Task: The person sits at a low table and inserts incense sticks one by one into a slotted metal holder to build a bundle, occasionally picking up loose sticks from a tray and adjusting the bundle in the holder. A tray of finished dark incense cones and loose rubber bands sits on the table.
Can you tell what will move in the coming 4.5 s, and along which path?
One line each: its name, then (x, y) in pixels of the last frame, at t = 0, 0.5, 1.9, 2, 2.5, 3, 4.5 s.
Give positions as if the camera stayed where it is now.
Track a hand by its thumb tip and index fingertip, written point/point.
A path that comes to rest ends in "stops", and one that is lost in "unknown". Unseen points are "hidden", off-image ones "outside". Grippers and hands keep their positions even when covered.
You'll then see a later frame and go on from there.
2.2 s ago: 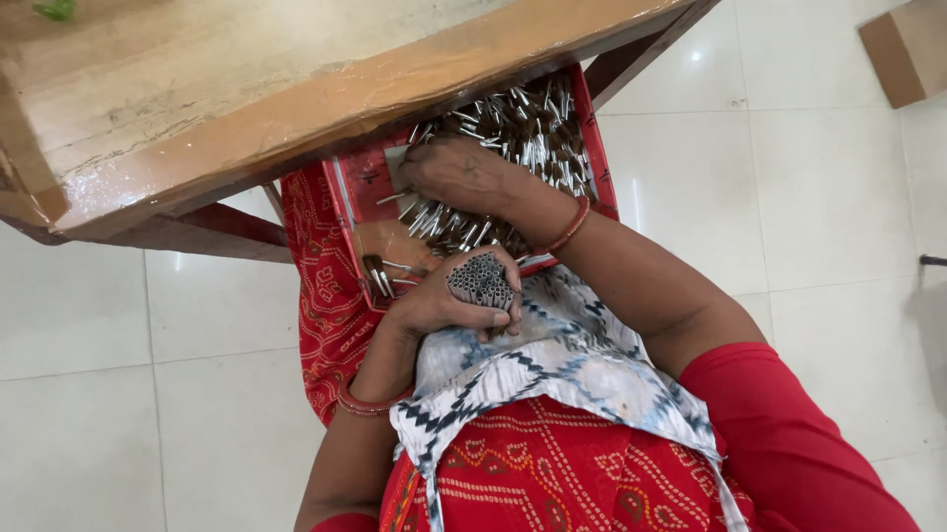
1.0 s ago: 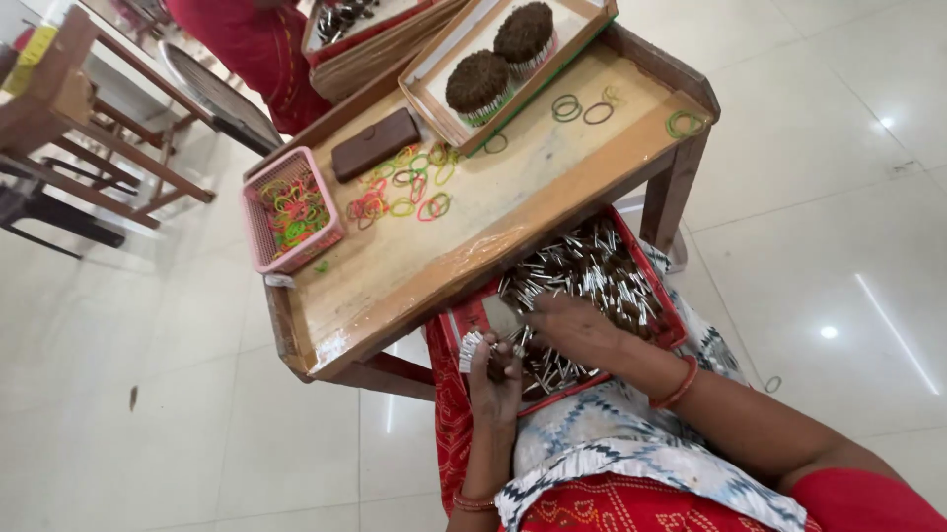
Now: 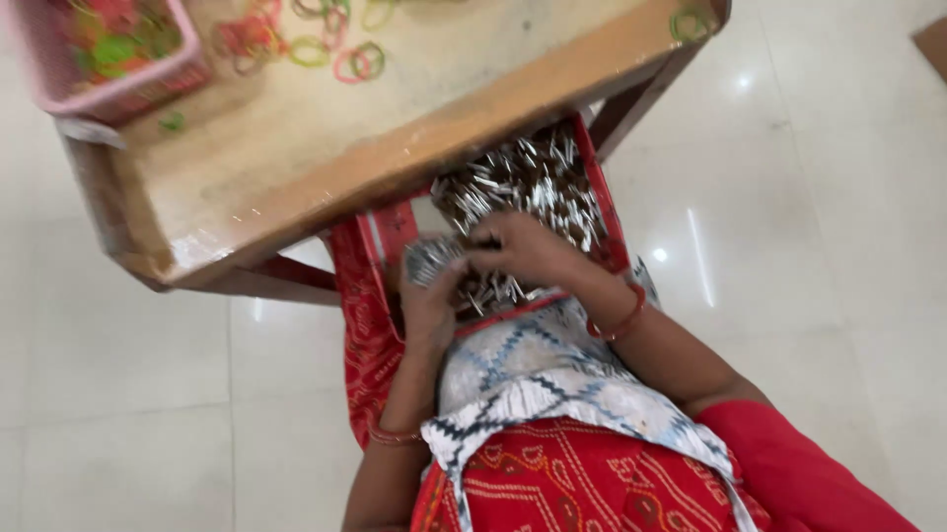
bundle of brown-tipped metal tubes: (432, 262) (417, 253) (412, 257) (416, 262) (416, 263) (438, 260) (537, 338)
left hand: (458, 263)/(437, 244) (450, 255)/(429, 232) (425, 248)/(437, 239) (428, 248)/(435, 239) (424, 252)/(425, 242) (462, 258)/(454, 243) (557, 368)/(561, 325)
right hand: (468, 261)/(482, 257) (453, 248)/(457, 240) (484, 246)/(480, 234) (469, 278)/(469, 263) (482, 264)/(485, 258) (474, 253)/(475, 227) (487, 260)/(464, 254)

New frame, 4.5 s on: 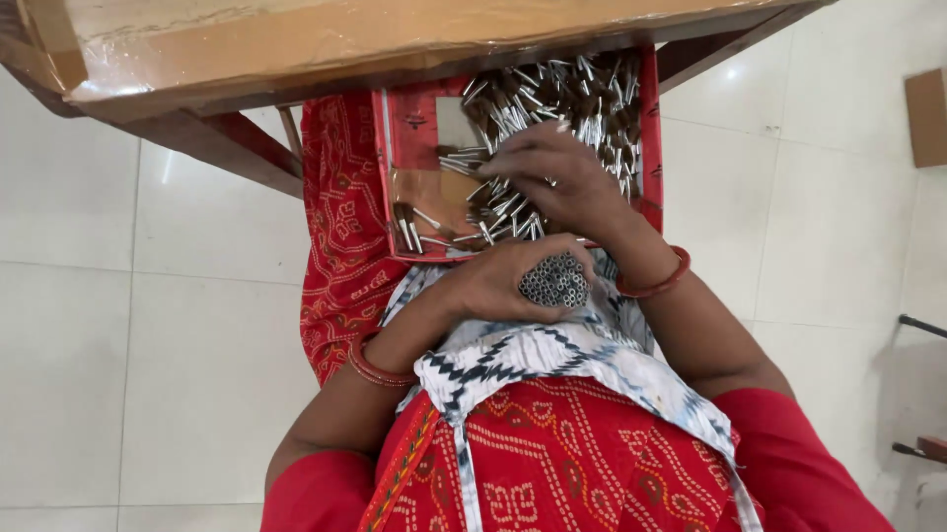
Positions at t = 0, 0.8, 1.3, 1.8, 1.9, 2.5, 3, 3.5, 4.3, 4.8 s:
bundle of brown-tipped metal tubes: (553, 282) (354, 184) (364, 166) (424, 165) (434, 164) (451, 176) (404, 173) stops
left hand: (567, 318)/(584, 274) (405, 182)/(365, 147) (391, 152)/(352, 120) (453, 155)/(429, 128) (461, 161)/(444, 142) (493, 192)/(474, 156) (426, 165)/(400, 137) (424, 168)/(402, 145) (435, 170)/(420, 151) (426, 172)/(407, 149)
right hand: (513, 180)/(492, 166) (483, 203)/(495, 194) (467, 234)/(473, 228) (502, 180)/(502, 167) (505, 174)/(507, 161) (498, 171)/(495, 159) (503, 161)/(509, 153) (481, 176)/(478, 167) (496, 154)/(500, 140) (495, 145)/(493, 124)

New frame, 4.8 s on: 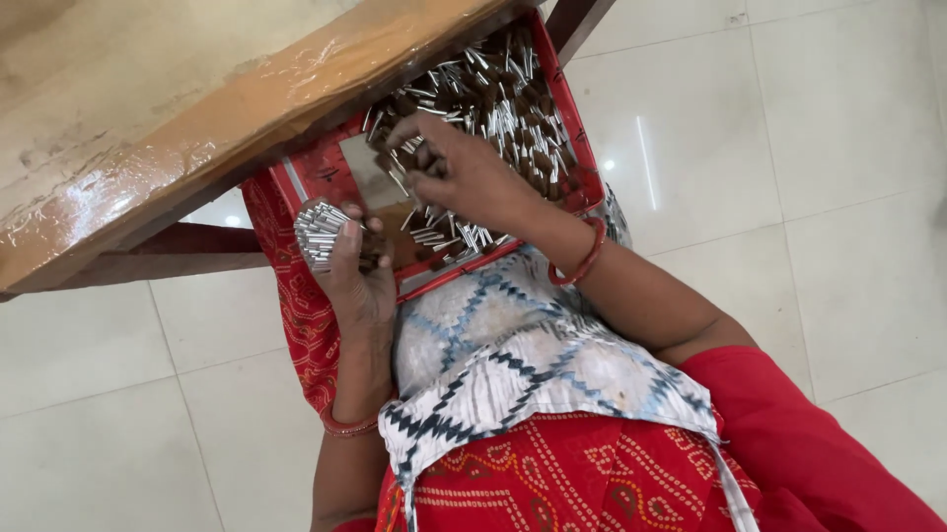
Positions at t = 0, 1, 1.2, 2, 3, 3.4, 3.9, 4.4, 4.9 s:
bundle of brown-tipped metal tubes: (329, 236) (331, 236) (331, 232) (364, 225) (334, 237) (334, 234) (362, 227) (334, 238) (347, 245)
left hand: (350, 225)/(328, 206) (351, 226)/(330, 209) (352, 223)/(332, 205) (387, 217)/(373, 196) (356, 228)/(323, 201) (358, 227)/(325, 199) (394, 219)/(361, 195) (366, 226)/(353, 214) (393, 241)/(353, 209)
right hand: (406, 178)/(399, 157) (418, 197)/(423, 188) (429, 207)/(434, 197) (405, 276)/(366, 196) (449, 233)/(443, 225) (448, 239)/(450, 232) (427, 214)/(429, 200) (440, 193)/(441, 186) (398, 189)/(387, 169)

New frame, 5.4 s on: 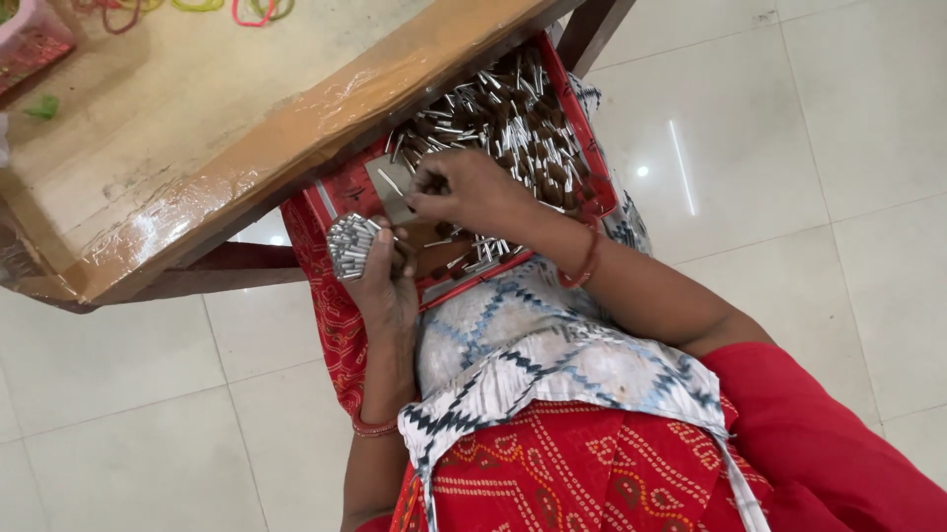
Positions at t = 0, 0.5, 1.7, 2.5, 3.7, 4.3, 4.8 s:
bundle of brown-tipped metal tubes: (357, 247) (401, 259) (395, 239) (404, 231) (388, 219) (378, 227) (403, 228)
yellow rubber band: hidden hidden outside hidden hidden (373, 149) (329, 218)
left hand: (381, 236)/(369, 225) (428, 245)/(415, 218) (428, 256)/(426, 232) (433, 244)/(429, 211) (417, 224)/(393, 197) (413, 242)/(388, 201) (431, 219)/(362, 174)
right hand: (412, 211)/(417, 201) (428, 299)/(362, 250) (477, 91)/(473, 32) outside (438, 189)/(433, 175) (457, 174)/(437, 177) (397, 277)/(375, 178)

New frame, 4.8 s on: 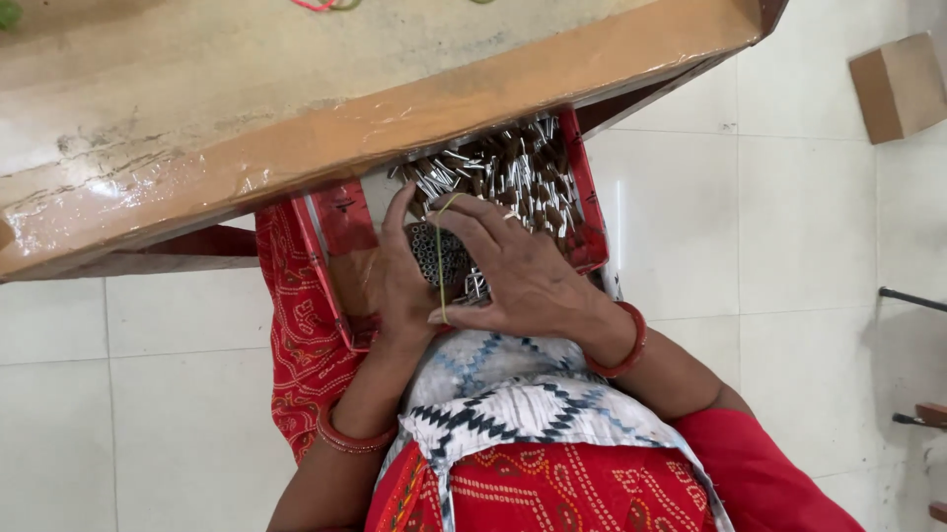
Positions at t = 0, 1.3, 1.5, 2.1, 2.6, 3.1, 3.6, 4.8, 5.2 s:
bundle of brown-tipped metal tubes: (436, 254) (379, 208) (381, 218) (427, 209) outside outside outside outside outside
yellow rubber band: (441, 266) hidden hidden hidden hidden hidden hidden hidden (121, 39)
left hand: (466, 250)/(404, 191) (427, 198)/(382, 152) (434, 197)/(382, 163) (465, 229)/(438, 159) (450, 240)/(420, 174) (459, 230)/(440, 179) (456, 225)/(447, 182) (482, 259)/(484, 246) (499, 271)/(492, 258)
right hand: (437, 311)/(439, 207) (436, 152)/(399, 127) (409, 150)/(362, 184) (429, 165)/(409, 165) outside outside outside (93, 47)/outside (518, 127)/(517, 117)

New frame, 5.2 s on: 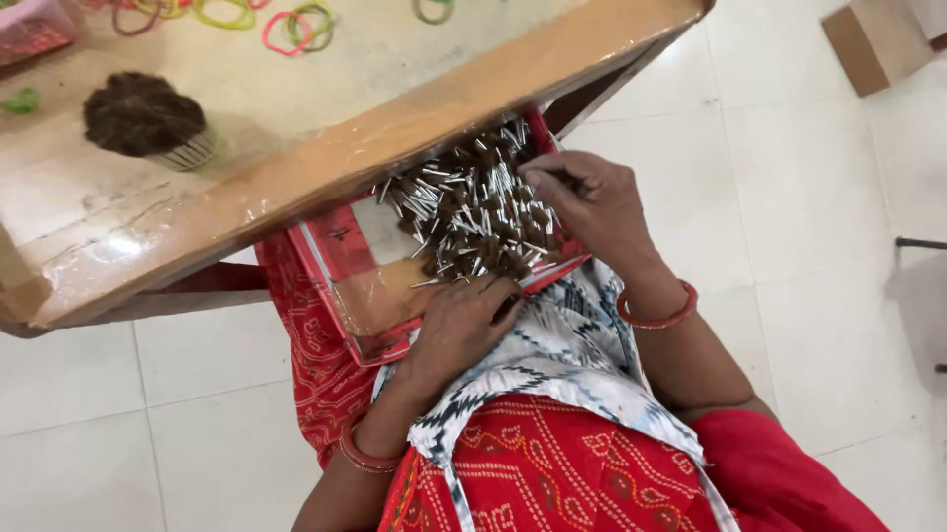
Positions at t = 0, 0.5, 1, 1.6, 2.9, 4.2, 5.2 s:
bundle of brown-tipped metal tubes: (151, 123) (151, 123) (163, 102) (155, 83) (228, 85) (221, 33) (221, 33)
left hand: (522, 309)/(514, 297) (507, 296)/(507, 280) (272, 130)/(34, 57) (126, 157)/outside (109, 146)/(51, 110) (476, 257)/(474, 286) (439, 236)/(445, 221)
right hand: (533, 175)/(531, 166) (426, 162)/(412, 144) (203, 89)/(195, 71) (168, 149)/(125, 74) (192, 81)/(184, 55) (468, 195)/(472, 188) (451, 247)/(452, 236)

